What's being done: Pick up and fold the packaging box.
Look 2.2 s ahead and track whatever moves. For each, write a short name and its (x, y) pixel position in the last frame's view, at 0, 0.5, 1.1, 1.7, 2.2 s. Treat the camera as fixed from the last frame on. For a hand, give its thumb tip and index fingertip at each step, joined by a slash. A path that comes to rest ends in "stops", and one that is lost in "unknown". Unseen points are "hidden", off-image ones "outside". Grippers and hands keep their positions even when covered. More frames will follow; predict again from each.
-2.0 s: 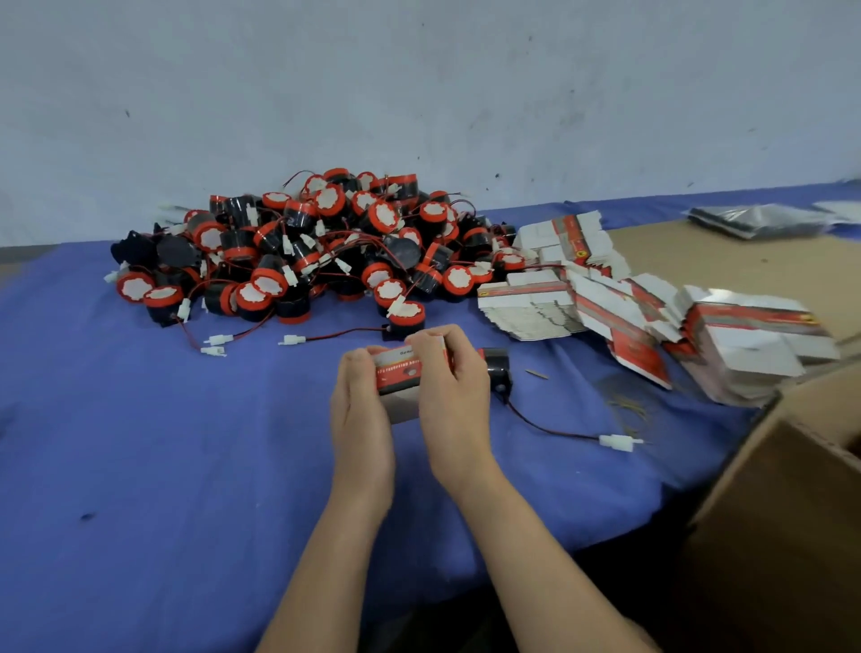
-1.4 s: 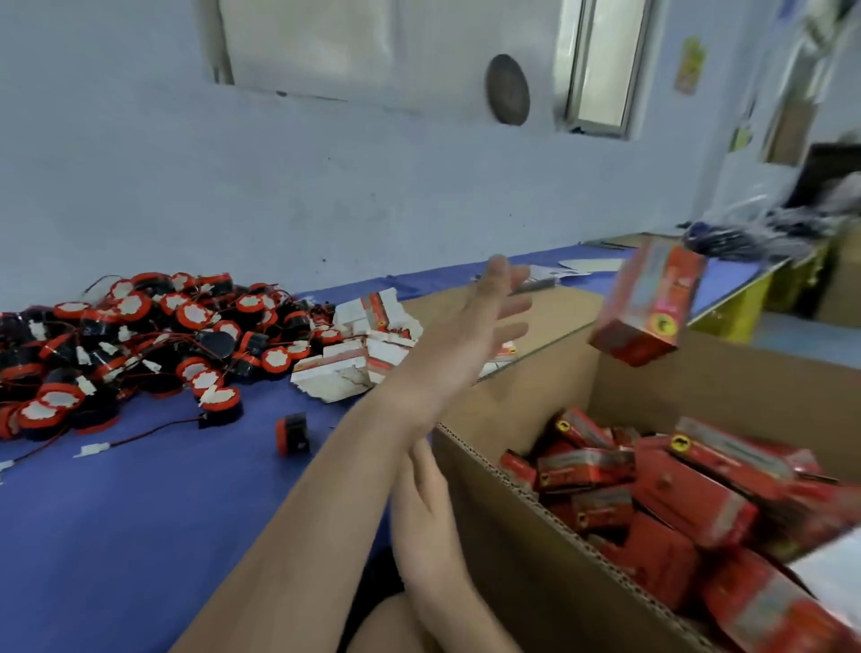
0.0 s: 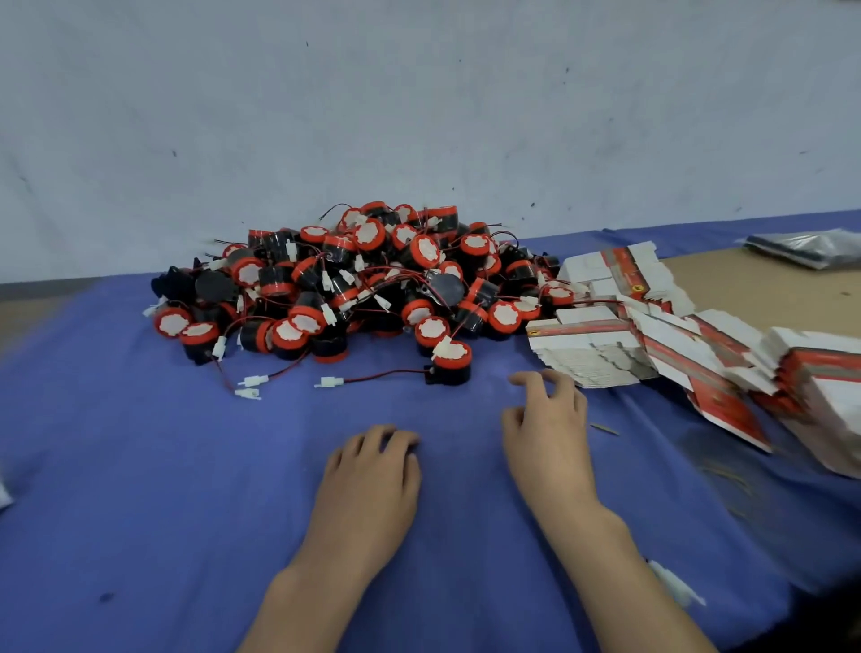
red and white folding packaging box: (581, 330) (581, 330) (570, 324) (456, 388) (382, 432)
left hand: (409, 448)/(417, 426) (408, 449)/(418, 424) (409, 442)/(417, 417) (409, 395)/(423, 371) (413, 447)/(409, 400)
right hand: (520, 408)/(512, 375) (559, 357)/(560, 318) (551, 328)/(557, 335) (471, 326)/(486, 258) (364, 407)/(396, 350)

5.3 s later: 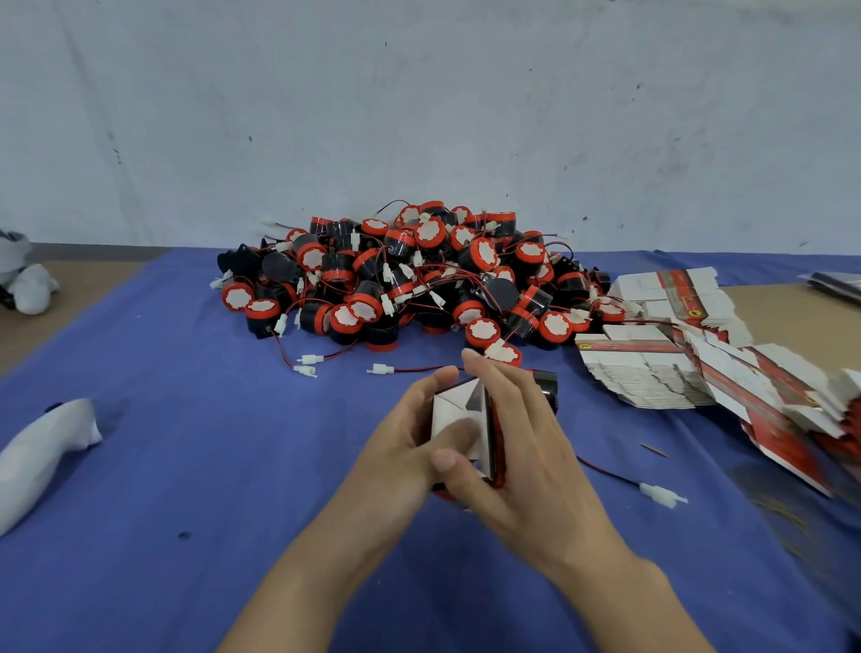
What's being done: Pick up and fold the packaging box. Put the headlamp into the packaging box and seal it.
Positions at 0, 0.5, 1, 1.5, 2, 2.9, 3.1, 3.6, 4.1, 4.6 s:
red and white folding packaging box: (464, 434) (478, 419) (407, 394) (423, 401) (416, 404) (416, 404) (416, 404) (416, 404) (416, 404) (413, 442)
red and black headlamp with wire: (542, 390) (542, 391) (541, 391) (541, 392) (536, 388) (518, 371) (506, 376) (509, 405) (412, 375) (408, 405)
left hand: (471, 419)/(468, 370) (453, 387)/(494, 389) (431, 455)/(448, 389) (457, 448)/(469, 435) (474, 445)/(489, 420) (498, 415)/(496, 422) (490, 411)/(489, 414) (499, 442)/(496, 389) (398, 398)/(402, 369) (380, 423)/(414, 394)

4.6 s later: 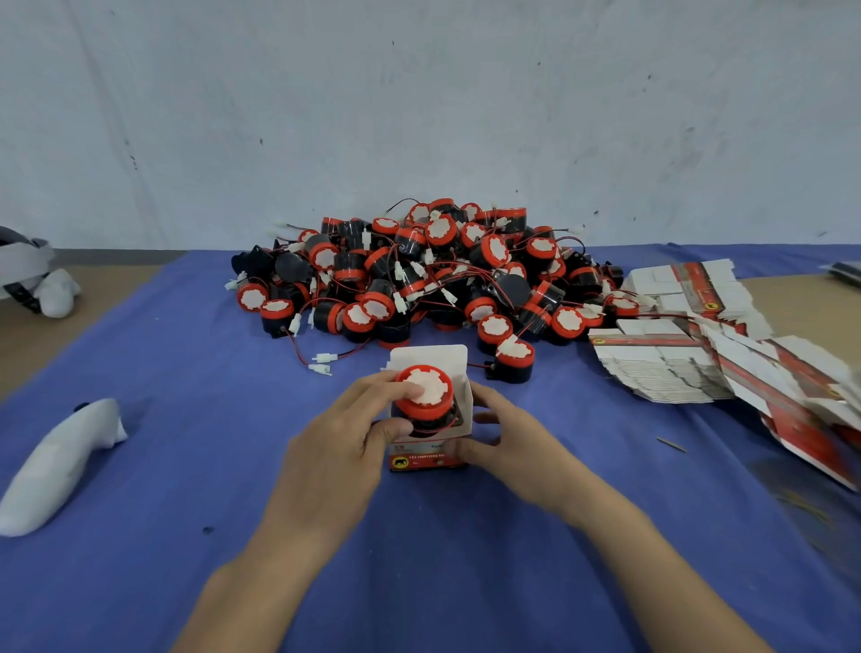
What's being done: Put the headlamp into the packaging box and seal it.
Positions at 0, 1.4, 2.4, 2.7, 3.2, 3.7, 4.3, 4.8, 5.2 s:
red and white folding packaging box: (429, 438) (422, 448) stops
red and black headlamp with wire: (425, 400) (421, 435) (423, 435) (422, 433) (422, 433) (423, 435) (428, 442) (428, 442) hidden
left hand: (396, 418)/(430, 390) (384, 408)/(397, 384) (381, 410)/(378, 432) (384, 414)/(398, 412) (379, 419)/(384, 425) (368, 401)/(381, 378) (397, 411)/(412, 405) (397, 420)/(401, 393) (382, 437)/(408, 420)
right hand: (442, 439)/(448, 375) (416, 427)/(431, 407) (419, 427)/(430, 403) (421, 428)/(433, 406) (420, 427)/(431, 403) (422, 426)/(428, 394) (466, 401)/(461, 381) (450, 418)/(449, 385) (449, 418)/(440, 417)

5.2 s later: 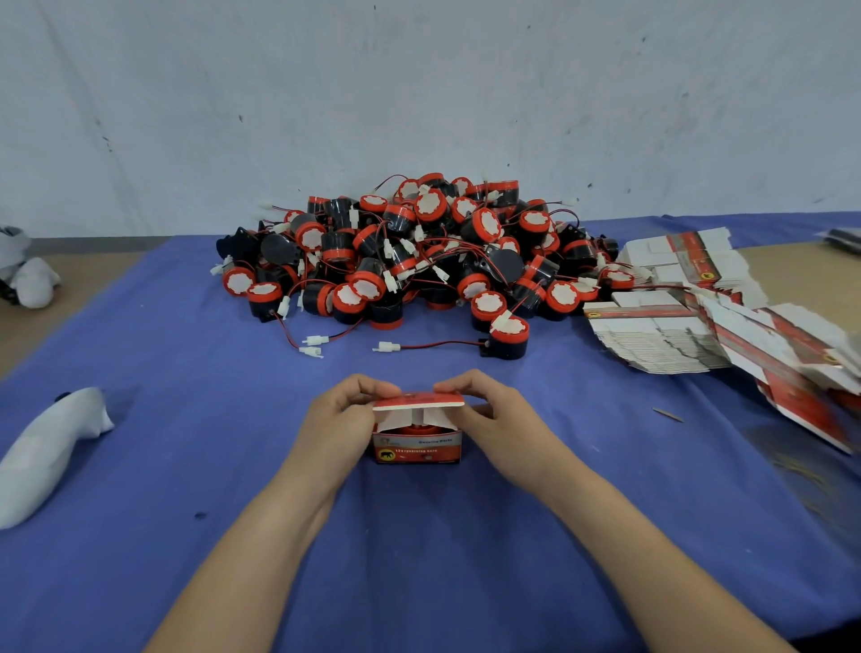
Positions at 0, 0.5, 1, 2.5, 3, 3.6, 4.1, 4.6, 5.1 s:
red and white folding packaging box: (418, 431) (420, 429) (420, 427) (418, 431) (418, 429) (411, 404) (421, 388) (442, 394) (460, 395)
left hand: (375, 417)/(401, 399) (409, 422)/(423, 407) (414, 440)/(426, 406) (412, 445)/(426, 410) (416, 443)/(429, 419) (384, 362)/(401, 379) (392, 357)/(417, 368) (397, 353)/(435, 372) (429, 355)/(457, 371)
right hand: (443, 395)/(434, 395) (436, 422)/(427, 383) (434, 431)/(420, 410) (440, 447)/(418, 399) (443, 447)/(422, 410) (449, 373)/(420, 374) (437, 359)/(423, 364) (468, 361)/(446, 368) (478, 361)/(461, 369)

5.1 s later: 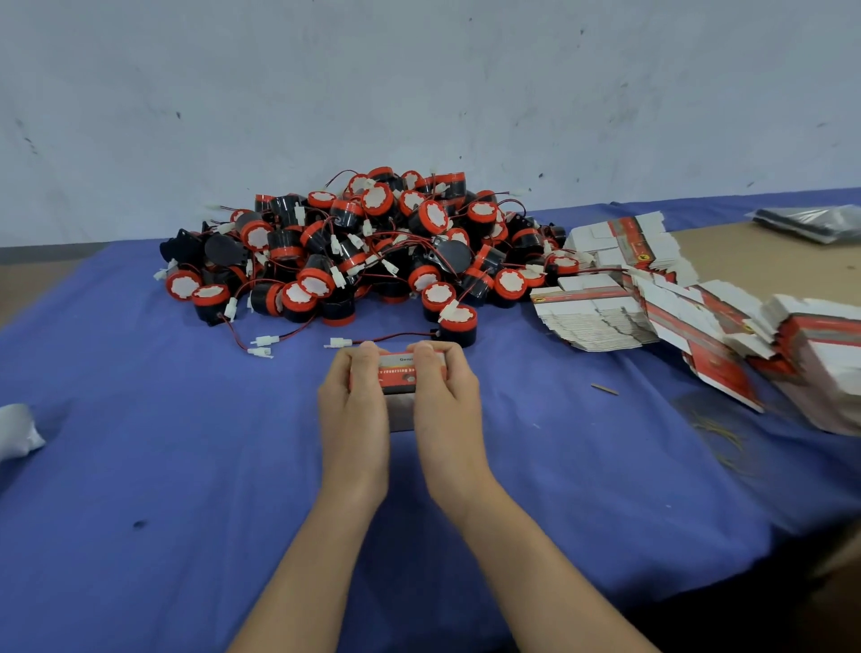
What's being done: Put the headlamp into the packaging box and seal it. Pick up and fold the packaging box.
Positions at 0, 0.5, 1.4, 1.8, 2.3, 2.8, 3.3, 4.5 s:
red and white folding packaging box: (398, 384) (584, 456) hidden hidden hidden hidden hidden hidden
red and white folding packaging box: (581, 292) (581, 292) (581, 292) (581, 292) (581, 292) (581, 292) (582, 304) (473, 333)
left hand: (366, 347)/(395, 360) (540, 425)/(557, 440) (658, 264)/(725, 282) (417, 361)/(419, 347) (424, 400)/(422, 385) (421, 404)/(423, 385) (422, 403)/(423, 385) (452, 343)/(458, 326)
right hand: (415, 349)/(398, 358) (659, 387)/(616, 354) (648, 435)/(628, 401) (483, 389)/(475, 351) (479, 358)/(472, 342) (549, 339)/(556, 299) (571, 332)/(567, 315) (472, 309)/(456, 272)

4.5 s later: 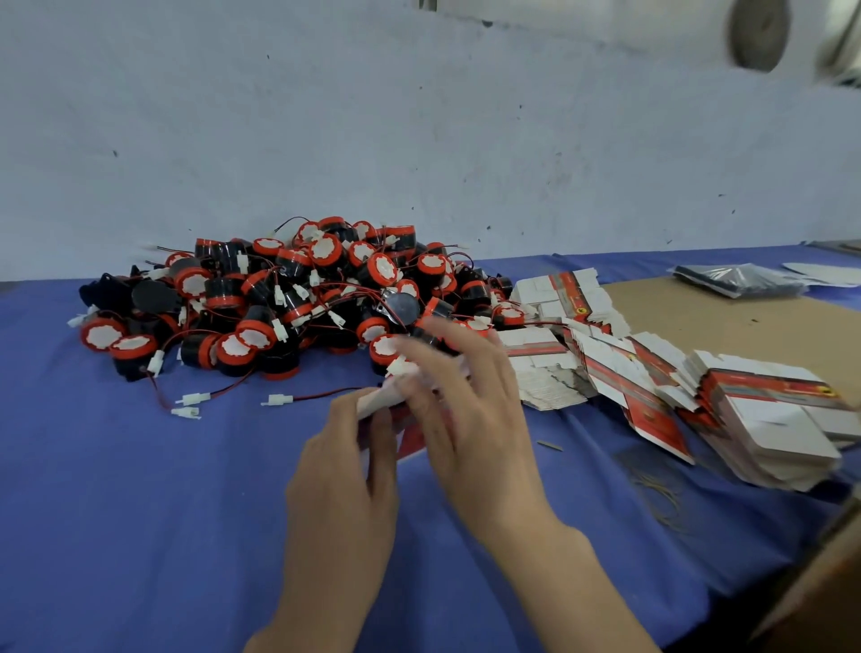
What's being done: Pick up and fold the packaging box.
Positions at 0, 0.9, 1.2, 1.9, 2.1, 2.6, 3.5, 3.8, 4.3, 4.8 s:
red and white folding packaging box: (417, 397) (398, 430) (382, 427) (382, 449) (355, 446) (358, 449) (363, 467) (356, 468) (364, 462) (385, 463)
left hand: (391, 416)/(399, 396) (394, 449)/(381, 393) (387, 441)/(356, 362) (365, 408)/(340, 350) (322, 403)/(329, 352) (309, 406)/(319, 352) (345, 431)/(368, 401) (335, 419)/(355, 386) (333, 401)/(341, 365) (364, 431)/(356, 352)
right hand: (413, 377)/(397, 338) (390, 396)/(463, 318) (390, 391)/(393, 341) (419, 387)/(390, 364) (383, 399)/(368, 354) (374, 408)/(346, 380) (375, 427)/(350, 392) (347, 425)/(340, 384) (368, 417)/(346, 394) (395, 412)/(363, 396)

